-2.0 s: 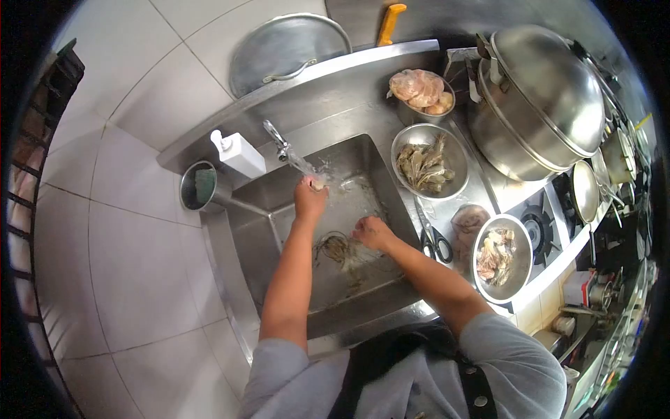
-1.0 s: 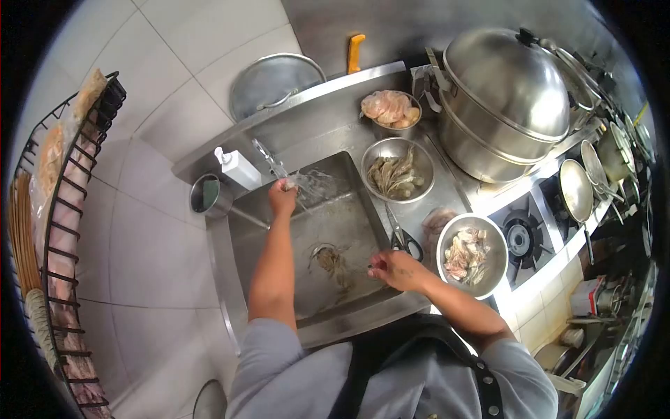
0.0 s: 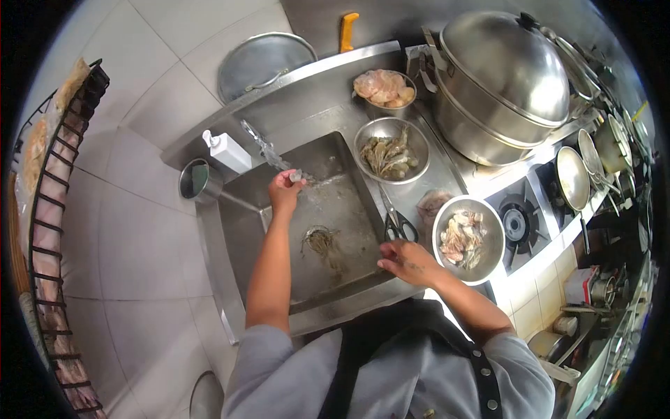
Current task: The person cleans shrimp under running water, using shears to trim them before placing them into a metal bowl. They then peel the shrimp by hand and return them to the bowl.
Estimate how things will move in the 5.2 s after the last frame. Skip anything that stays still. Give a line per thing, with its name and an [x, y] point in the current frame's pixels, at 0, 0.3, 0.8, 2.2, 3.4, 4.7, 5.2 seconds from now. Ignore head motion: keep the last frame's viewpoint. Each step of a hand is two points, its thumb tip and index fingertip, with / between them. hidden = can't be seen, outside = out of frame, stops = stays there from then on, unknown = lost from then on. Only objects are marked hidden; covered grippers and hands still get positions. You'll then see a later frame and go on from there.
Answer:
black-handled kitchen shears: [395, 218] [395, 218] [395, 218] [398, 213] [319, 204] [315, 203] [322, 197]
raw shrimp: [296, 176] [343, 211] [369, 238] hidden hidden hidden hidden
raw shrimp: hidden hidden hidden [390, 150] [290, 178] stops
left hand: [303, 178]/[296, 169] [339, 211]/[333, 204] [358, 236]/[364, 231] [394, 161]/[389, 146] [286, 168]/[285, 175] [288, 167]/[279, 177] [289, 168]/[285, 172]
right hand: [382, 262]/[387, 248] [369, 230]/[371, 201] [378, 242]/[377, 233] [400, 232]/[404, 226] [314, 202]/[321, 228] [318, 198]/[321, 229] [323, 194]/[325, 219]

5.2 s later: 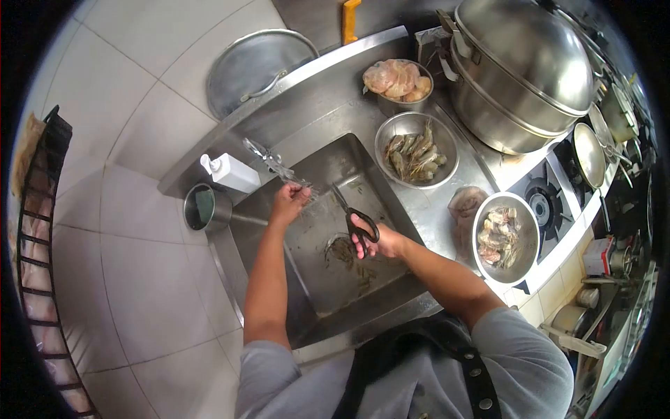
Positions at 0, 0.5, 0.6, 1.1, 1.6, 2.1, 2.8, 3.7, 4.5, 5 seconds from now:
black-handled kitchen shears: [352, 216] [335, 212] [338, 212] [341, 221] [345, 219] [326, 218] [330, 219] [335, 218] [330, 218] [353, 229]
raw shrimp: [306, 192] [315, 191] [314, 192] [310, 193] [305, 192] [311, 187] [310, 192] [299, 183] [295, 182] [285, 187]
left hand: [306, 185]/[302, 189] [315, 183]/[313, 190] [312, 183]/[311, 191] [314, 185]/[311, 191] [302, 183]/[299, 186] [305, 180]/[299, 184] [306, 185]/[302, 189] [303, 183]/[295, 177] [297, 181]/[290, 178] [292, 180]/[288, 182]
right hand: [353, 214]/[357, 239] [340, 207]/[337, 236] [336, 211]/[342, 231] [349, 216]/[344, 248] [349, 219]/[345, 245] [329, 216]/[322, 244] [330, 220]/[332, 243] [350, 198]/[334, 245] [338, 203]/[334, 237] [351, 236]/[361, 254]

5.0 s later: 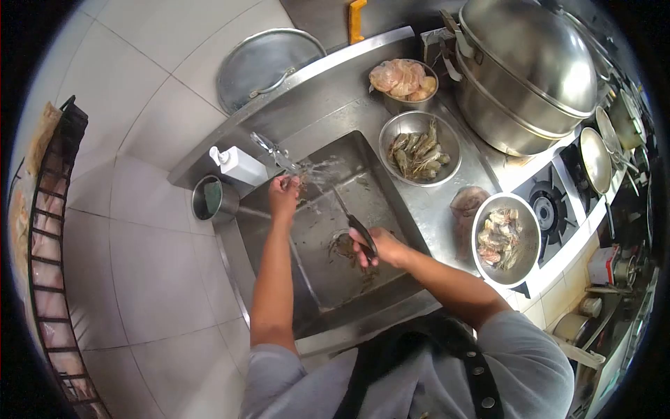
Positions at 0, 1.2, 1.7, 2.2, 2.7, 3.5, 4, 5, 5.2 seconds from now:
black-handled kitchen shears: [354, 223] [437, 225] stops
raw shrimp: [290, 180] [370, 230] [371, 255] [376, 258] [373, 259] [364, 251] [365, 250] [314, 193] [312, 181]
left hand: [297, 174]/[293, 176] [366, 211]/[365, 214] [376, 252]/[377, 250] [379, 256]/[380, 258] [372, 257]/[376, 256] [373, 251]/[367, 245] [372, 247]/[369, 243] [319, 190]/[314, 185] [315, 177]/[310, 172]
right hand: [350, 228]/[359, 247] [389, 240]/[392, 225] [384, 257]/[388, 254] [387, 264]/[392, 257] [384, 252]/[389, 257] [381, 251]/[383, 249] [374, 245]/[382, 251] [333, 175]/[340, 182] [337, 165]/[333, 173]

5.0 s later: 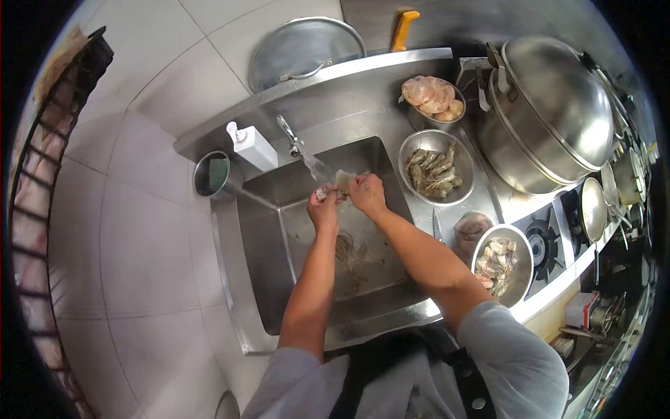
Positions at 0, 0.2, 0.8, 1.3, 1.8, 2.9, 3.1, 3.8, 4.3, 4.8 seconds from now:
raw shrimp: [328, 191] [327, 177] [328, 187] [330, 193] [328, 186] [310, 166] [311, 169] [382, 239] hidden hidden
left hand: [333, 188]/[328, 182] [331, 174]/[327, 168] [333, 187]/[329, 179] [336, 192]/[332, 184] [332, 186]/[328, 178] [320, 168]/[313, 157] [321, 169]/[315, 160] [388, 239]/[383, 234] [470, 205]/[468, 197] [452, 169]/[444, 163]
right hand: [351, 177]/[355, 185] [356, 167]/[350, 174] [356, 213]/[365, 216] [370, 254]/[375, 251] [390, 283]/[392, 276] [456, 311]/[456, 296] [457, 313]/[457, 299] [476, 318]/[477, 303] [469, 319]/[469, 306] [440, 274]/[444, 269]

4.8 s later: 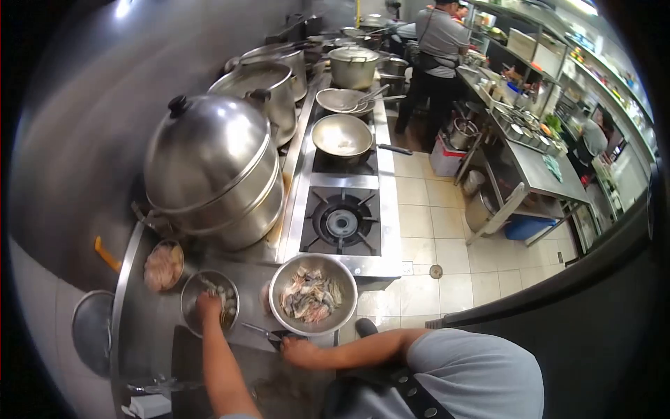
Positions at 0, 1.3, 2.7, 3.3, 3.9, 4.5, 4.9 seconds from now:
black-handled kitchen shears: [271, 335] [278, 381] [263, 387] [263, 390] [266, 391] [267, 393] [255, 391]
raw shrimp: [210, 292] [181, 383] [237, 395] [240, 400] [240, 403] [222, 403] [225, 394]
left hand: [217, 292]/[212, 294] [175, 378]/[174, 375] [240, 394]/[236, 396] [244, 402]/[235, 401] [242, 407]/[234, 404] [225, 400]/[220, 403] [223, 394]/[222, 395]
right hand: [290, 350]/[289, 343] [277, 387]/[278, 384] [263, 395]/[284, 392] [261, 397]/[285, 391] [265, 397]/[286, 394] [257, 392]/[285, 399] [253, 397]/[274, 399]

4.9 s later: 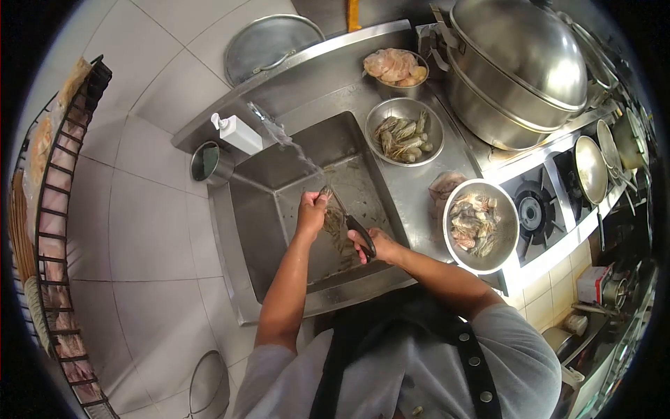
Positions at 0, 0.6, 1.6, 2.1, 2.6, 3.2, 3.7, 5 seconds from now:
black-handled kitchen shears: [352, 223] [352, 223] [346, 224] [347, 226] [350, 220] [345, 228] [401, 216] [389, 170]
raw shrimp: [323, 195] [325, 197] [323, 193] [318, 193] [318, 195] [304, 189] [301, 163] [285, 148]
left hand: [323, 193]/[320, 192] [323, 194]/[322, 193] [325, 192]/[318, 187] [318, 194]/[313, 191] [316, 195]/[314, 191] [305, 190]/[299, 188] [297, 156]/[293, 153] [284, 143]/[285, 141]
right hand: [350, 226]/[356, 246] [356, 223]/[356, 250] [342, 223]/[345, 249] [348, 229]/[353, 255] [353, 221]/[359, 247] [350, 230]/[352, 255] [397, 229]/[407, 233] [288, 142]/[294, 142]

